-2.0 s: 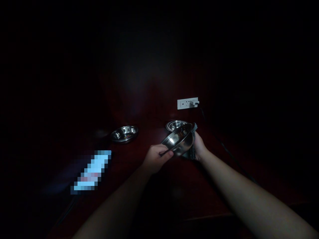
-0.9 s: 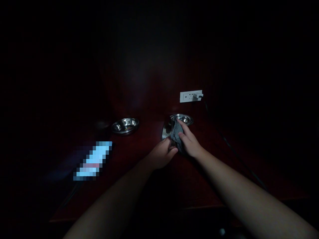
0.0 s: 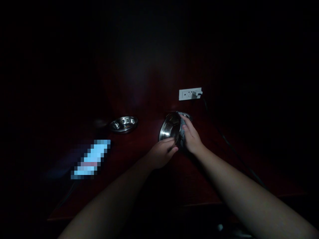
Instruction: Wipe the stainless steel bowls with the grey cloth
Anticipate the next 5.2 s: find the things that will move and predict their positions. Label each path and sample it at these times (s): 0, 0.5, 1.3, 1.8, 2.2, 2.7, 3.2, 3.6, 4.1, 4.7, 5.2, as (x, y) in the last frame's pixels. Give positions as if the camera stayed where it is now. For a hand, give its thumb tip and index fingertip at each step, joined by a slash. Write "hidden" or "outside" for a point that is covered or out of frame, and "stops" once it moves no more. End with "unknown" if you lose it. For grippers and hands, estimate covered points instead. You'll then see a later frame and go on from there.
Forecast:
stainless steel bowl: (171, 130) (175, 133) (169, 139) (171, 138) (172, 136) (171, 131) (170, 131) (171, 131) (176, 133) (175, 134) (174, 132)
grey cloth: (182, 133) (188, 132) (173, 136) (176, 136) (177, 136) (177, 133) (178, 134) (180, 135) (189, 136) (185, 137) (181, 136)
left hand: (178, 148)/(179, 152) (184, 155)/(187, 143) (170, 139)/(176, 136) (174, 141)/(174, 140) (176, 143)/(175, 141) (176, 141)/(176, 140) (177, 143)/(177, 146) (177, 144)/(175, 151) (175, 144)/(179, 148) (176, 145)/(179, 145) (177, 144)/(175, 144)
right hand: (183, 125)/(179, 115) (187, 123)/(181, 117) (170, 147)/(169, 122) (177, 139)/(172, 119) (181, 136)/(173, 120) (179, 137)/(175, 117) (178, 133)/(176, 116) (182, 127)/(178, 117) (186, 120)/(180, 124) (185, 122)/(179, 120) (181, 128)/(178, 117)

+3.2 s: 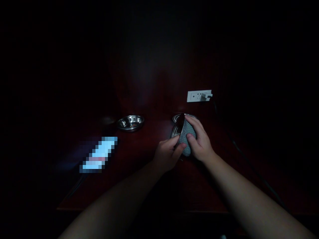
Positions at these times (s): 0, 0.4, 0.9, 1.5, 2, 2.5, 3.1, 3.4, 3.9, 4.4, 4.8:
stainless steel bowl: (179, 132) (180, 133) (185, 135) stops
grey cloth: (186, 136) (189, 137) (197, 139) (193, 140) (190, 138) (192, 138) stops
right hand: (188, 135)/(186, 118) (192, 129)/(187, 118) (195, 122)/(188, 125) (195, 124)/(187, 122) (190, 129)/(187, 119) (194, 125)/(187, 121) (196, 123)/(186, 125) stops

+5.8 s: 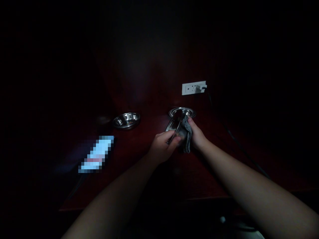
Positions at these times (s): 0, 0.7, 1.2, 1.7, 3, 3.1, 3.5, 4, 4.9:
grey cloth: (187, 133) (187, 133) (188, 133) (186, 132) (189, 132) (189, 132) (187, 131) (190, 131) (183, 129)
left hand: (180, 138)/(180, 142) (181, 140)/(180, 143) (180, 139)/(181, 143) (179, 137)/(181, 142) (190, 153)/(193, 139) (190, 153)/(193, 140) (187, 148)/(191, 146) (187, 148)/(192, 147) (183, 146)/(188, 137)
right hand: (189, 119)/(180, 117) (188, 119)/(180, 117) (189, 119)/(181, 117) (188, 118)/(180, 120) (189, 115)/(179, 121) (189, 115)/(179, 121) (189, 117)/(182, 117) (190, 116)/(191, 118) (184, 122)/(180, 114)

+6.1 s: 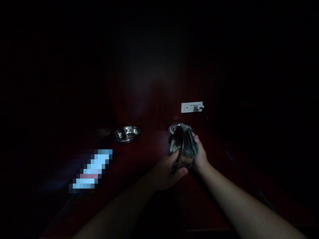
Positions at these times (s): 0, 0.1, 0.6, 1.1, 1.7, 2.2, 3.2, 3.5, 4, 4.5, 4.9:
stainless steel bowl: (182, 147) (181, 146) (175, 143) (175, 143) (174, 142) (174, 142) (174, 142) (174, 142) (175, 142) (176, 145) (177, 147)
grey cloth: (192, 145) (191, 143) (183, 144) (185, 144) (183, 144) (184, 145) (183, 146) (183, 146) (183, 147) (184, 150) (187, 152)
left hand: (188, 171)/(192, 157) (187, 168)/(191, 159) (179, 168)/(181, 159) (176, 164)/(184, 153) (185, 168)/(183, 160) (180, 159)/(178, 164) (176, 155)/(174, 162) (177, 155)/(174, 161) (177, 156)/(174, 163) stops
right hand: (195, 136)/(185, 132) (195, 137)/(187, 131) (183, 146)/(185, 129) (183, 143)/(185, 128) (183, 142)/(184, 130) (181, 142)/(183, 130) (177, 148)/(182, 129) (176, 147)/(181, 130) (180, 145)/(182, 130) (185, 138)/(180, 133) (186, 136)/(180, 135)

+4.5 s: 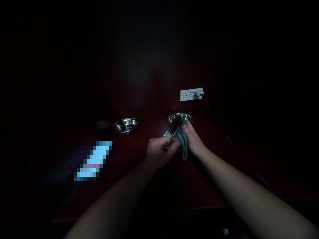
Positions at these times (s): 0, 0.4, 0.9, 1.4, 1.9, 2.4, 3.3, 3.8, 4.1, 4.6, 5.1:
left hand: (177, 144)/(173, 151) (177, 144)/(172, 152) (177, 146)/(171, 152) (180, 149)/(179, 146) (180, 148)/(180, 148) (178, 148)/(177, 150) stops
right hand: (183, 126)/(178, 121) (185, 124)/(179, 123) (188, 122)/(185, 126) (186, 125)/(180, 122) (183, 129)/(180, 119) (184, 125)/(178, 122) (185, 125)/(178, 121) (185, 124)/(177, 125) (185, 124)/(177, 125) (186, 123)/(177, 123) (182, 129)/(178, 120)

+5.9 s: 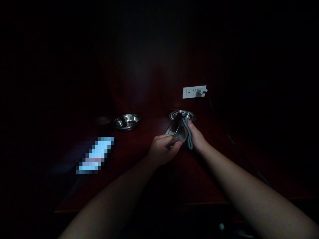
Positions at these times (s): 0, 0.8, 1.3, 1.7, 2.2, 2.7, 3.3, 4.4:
grey cloth: (188, 133) (191, 131) (191, 130) (187, 129) (184, 128) (183, 127) (184, 131) (191, 134)
left hand: (180, 144)/(179, 148) (181, 146)/(180, 149) (186, 150)/(188, 142) (179, 150)/(184, 145) (181, 145)/(181, 132) (179, 144)/(181, 143) (183, 145)/(181, 143) (184, 147)/(183, 145)
right hand: (188, 121)/(180, 120) (191, 120)/(178, 119) (193, 121)/(184, 117) (186, 129)/(185, 114) (181, 132)/(185, 113) (179, 133)/(183, 113) (182, 128)/(182, 116) (189, 122)/(182, 120)

